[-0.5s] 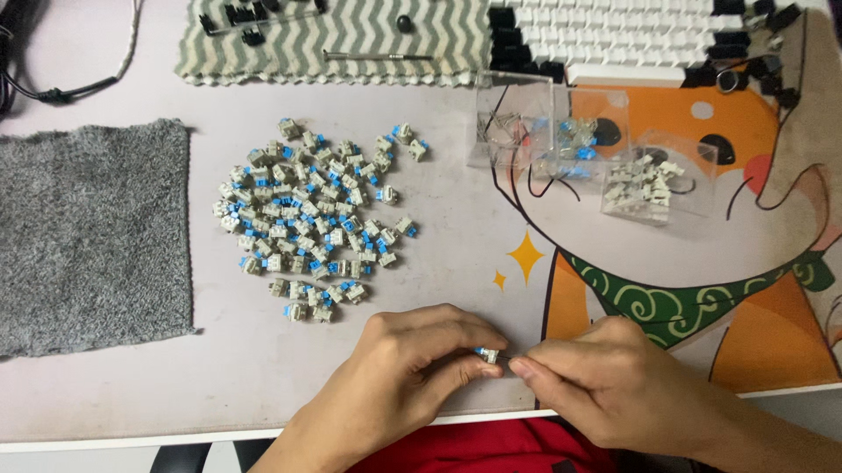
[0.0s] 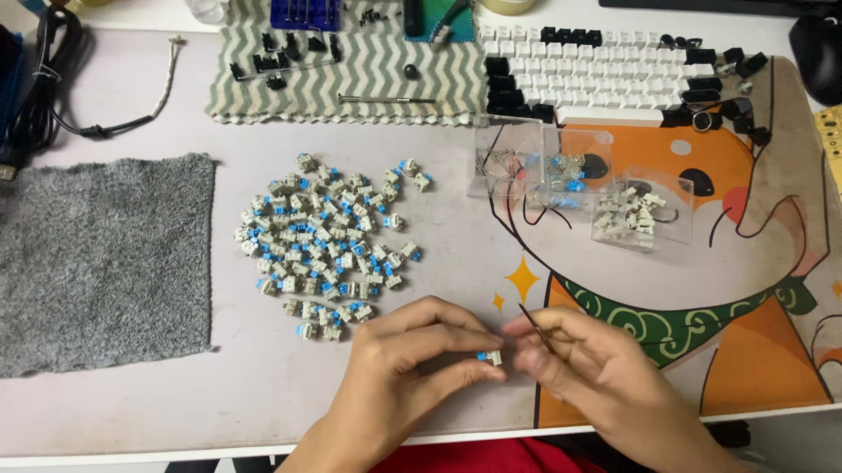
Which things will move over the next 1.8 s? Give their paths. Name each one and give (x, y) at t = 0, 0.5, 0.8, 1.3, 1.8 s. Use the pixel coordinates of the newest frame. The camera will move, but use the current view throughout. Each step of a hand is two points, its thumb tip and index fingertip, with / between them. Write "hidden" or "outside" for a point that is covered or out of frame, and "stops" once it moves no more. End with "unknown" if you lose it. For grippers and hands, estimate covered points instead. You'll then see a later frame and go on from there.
white and blue keyboard switch: (491, 357) (497, 350) (499, 355) (503, 325) (514, 307)
thin metal prying tool: (539, 331) (528, 341) (525, 345) (528, 322) (542, 293)
left hand: (498, 374)/(502, 346) (500, 367)/(508, 339) (497, 369)/(504, 354) (497, 337)/(502, 316) (492, 325)/(499, 307)
right hand: (524, 362)/(505, 336) (514, 365)/(502, 336) (510, 365)/(498, 346) (513, 342)/(512, 315) (533, 319)/(515, 293)

